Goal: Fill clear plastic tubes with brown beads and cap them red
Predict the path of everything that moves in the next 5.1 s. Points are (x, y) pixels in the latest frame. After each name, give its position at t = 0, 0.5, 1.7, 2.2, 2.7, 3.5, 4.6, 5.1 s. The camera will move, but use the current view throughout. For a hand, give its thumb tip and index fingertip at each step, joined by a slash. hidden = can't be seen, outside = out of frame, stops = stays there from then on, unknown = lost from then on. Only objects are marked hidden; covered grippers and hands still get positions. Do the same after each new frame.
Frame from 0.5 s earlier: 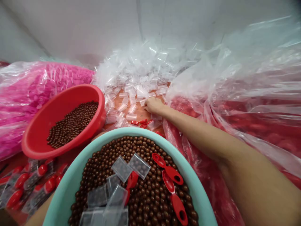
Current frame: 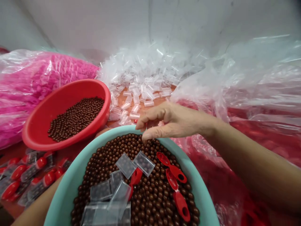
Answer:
red flip cap: (179, 197) (179, 197) (179, 197) (179, 197) (179, 197) (179, 197) (172, 203) outside
red flip cap: hidden hidden (132, 111) (131, 151) stops
red flip cap: hidden hidden (134, 140) (108, 153) stops
clear plastic tube: hidden hidden hidden (141, 203) (141, 203) outside hidden outside
right hand: (143, 131)/(139, 130) (146, 128)/(141, 115) (135, 142)/(123, 138) (133, 163)/(126, 146) (141, 176)/(136, 158) outside (172, 212)/(165, 197) outside

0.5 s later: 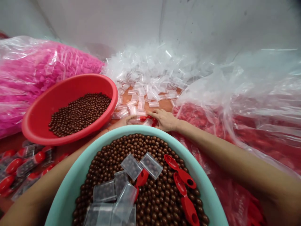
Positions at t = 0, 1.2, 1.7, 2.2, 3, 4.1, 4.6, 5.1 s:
red flip cap: (187, 201) (187, 201) (187, 201) (187, 201) (187, 201) (180, 208) outside outside
red flip cap: hidden (143, 110) (138, 152) stops
red flip cap: hidden (143, 140) (114, 152) stops
clear plastic tube: hidden hidden (147, 207) (147, 207) outside hidden outside outside
right hand: (151, 128)/(146, 115) (146, 143)/(134, 137) (144, 165)/(136, 146) (151, 179)/(145, 159) outside (183, 219)/(174, 202) outside outside

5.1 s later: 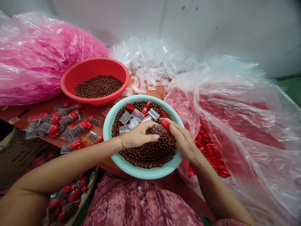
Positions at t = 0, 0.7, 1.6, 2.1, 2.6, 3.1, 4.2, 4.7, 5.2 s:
red flip cap: (165, 124) (160, 128) (117, 116) (96, 111) (65, 124) stops
red flip cap: (163, 114) (163, 114) (163, 114) (165, 118) (168, 124) (176, 120) (162, 124) (158, 126) (154, 129)
clear plastic tube: (158, 130) (154, 133) (112, 122) (90, 116) (65, 117) stops
clear plastic tube: (151, 127) (151, 127) (151, 127) (151, 127) (154, 139) (149, 141) (158, 130) (157, 132) (154, 133)
left hand: (163, 139)/(164, 132) (160, 137)/(155, 135) (155, 150)/(151, 146) (100, 116)/(97, 111) (151, 140)/(152, 140) (154, 141)/(147, 143) (158, 134)/(160, 130) (153, 137)/(154, 132) (152, 136)/(152, 133)
right hand: (168, 125)/(158, 122) (161, 135)/(155, 122) (152, 127)/(141, 112) (172, 120)/(163, 117) (167, 125)/(166, 122) (172, 122)/(170, 118) (164, 127)/(156, 119) (159, 131)/(153, 120) (154, 136)/(150, 122)

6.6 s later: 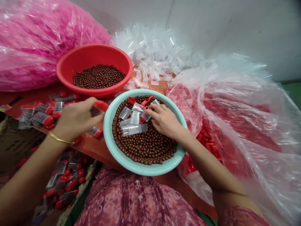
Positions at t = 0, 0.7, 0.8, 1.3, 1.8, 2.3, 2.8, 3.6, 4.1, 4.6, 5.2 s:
red flip cap: (142, 119) (142, 119) (142, 119) (154, 117) (173, 119) (181, 115) (161, 113) (162, 131) (159, 133) (74, 109) hidden
red flip cap: (147, 101) (147, 101) (147, 101) (147, 101) (147, 101) (147, 101) (147, 101) (147, 101) (147, 101) (143, 104) (175, 112)
clear plastic tube: (128, 131) (142, 132) (138, 137) (150, 146) (154, 131) (156, 123) (158, 120) (161, 133) (157, 136) (68, 114) hidden
clear plastic tube: (135, 117) (135, 117) (135, 117) (135, 117) (135, 117) (135, 117) (135, 117) (135, 117) (135, 117) (135, 117) (153, 126)
nested clear plastic tubes: (136, 129) (142, 127) (143, 132) stops
left hand: (102, 114)/(98, 110) (146, 136)/(145, 134) (141, 143)/(141, 140) (150, 148)/(148, 144) (156, 133)/(152, 138) (158, 128)/(158, 124) (161, 124)/(160, 124) (159, 139)/(156, 134) (155, 141)/(155, 136) (80, 115)/(69, 113) (151, 131)/(148, 124)
right hand: (151, 118)/(144, 111) (148, 132)/(145, 132) (147, 120)/(146, 119) (153, 110)/(153, 109) (168, 109)/(163, 109) (172, 111)/(171, 105) (166, 121)/(161, 107) (173, 106)/(157, 107) (173, 107)/(146, 106) (143, 105)/(143, 103) (168, 112)/(168, 112)

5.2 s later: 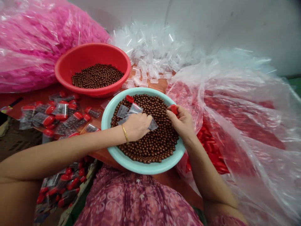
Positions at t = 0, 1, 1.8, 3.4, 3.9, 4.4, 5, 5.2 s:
red flip cap: (174, 110) (157, 122) (157, 122) (172, 111) (170, 109) (165, 115) (161, 120) (160, 121)
clear plastic tube: (152, 124) (147, 124) (147, 128) (156, 115) (158, 114) (159, 119) (155, 123) (154, 123)
left hand: (149, 130)/(147, 123) (150, 120)/(147, 115) (150, 124)/(138, 127) (156, 119)/(155, 117) (158, 122)/(162, 114) (160, 127)/(160, 123) (155, 128)/(153, 126) (154, 129)/(153, 125)
right hand: (167, 111)/(166, 110) (155, 125)/(160, 128) (155, 125)/(159, 128) (166, 112)/(165, 110) (167, 111)/(164, 110) (167, 113)/(157, 113) (160, 122)/(154, 124) (159, 125)/(153, 124)

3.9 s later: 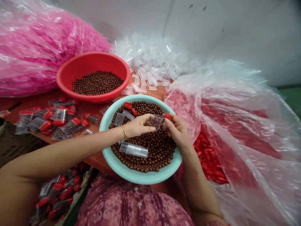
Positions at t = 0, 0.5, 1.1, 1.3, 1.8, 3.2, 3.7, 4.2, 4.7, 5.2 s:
red flip cap: (168, 117) (162, 122) (158, 127) (157, 128) (167, 139) hidden hidden hidden hidden hidden
red flip cap: (130, 108) (130, 108) (130, 108) (130, 108) (130, 108) (151, 111) (160, 109) (169, 106) (168, 105) (159, 110)
clear plastic tube: (156, 121) (157, 126) (153, 130) (152, 130) (160, 140) hidden hidden hidden hidden hidden
clear plastic tube: (128, 115) (128, 115) (128, 115) (128, 115) (128, 115) hidden (138, 106) (146, 130) (153, 119) (152, 118)
left hand: (156, 130)/(160, 122) (158, 134)/(158, 131) (153, 135)/(151, 133) (152, 136)/(151, 133) (158, 146)/(157, 143) (135, 115)/(122, 119) (142, 106)/(132, 109) (145, 133)/(141, 136) (155, 126)/(154, 119) (155, 126)/(156, 120)
right hand: (165, 118)/(162, 117) (164, 121)/(155, 121) (158, 130)/(152, 131) (157, 133)/(151, 131) (176, 110)/(152, 108) (153, 117)/(152, 117) (162, 116)/(160, 114) (167, 112)/(165, 110) (168, 110)/(166, 110) (163, 109)/(159, 111)

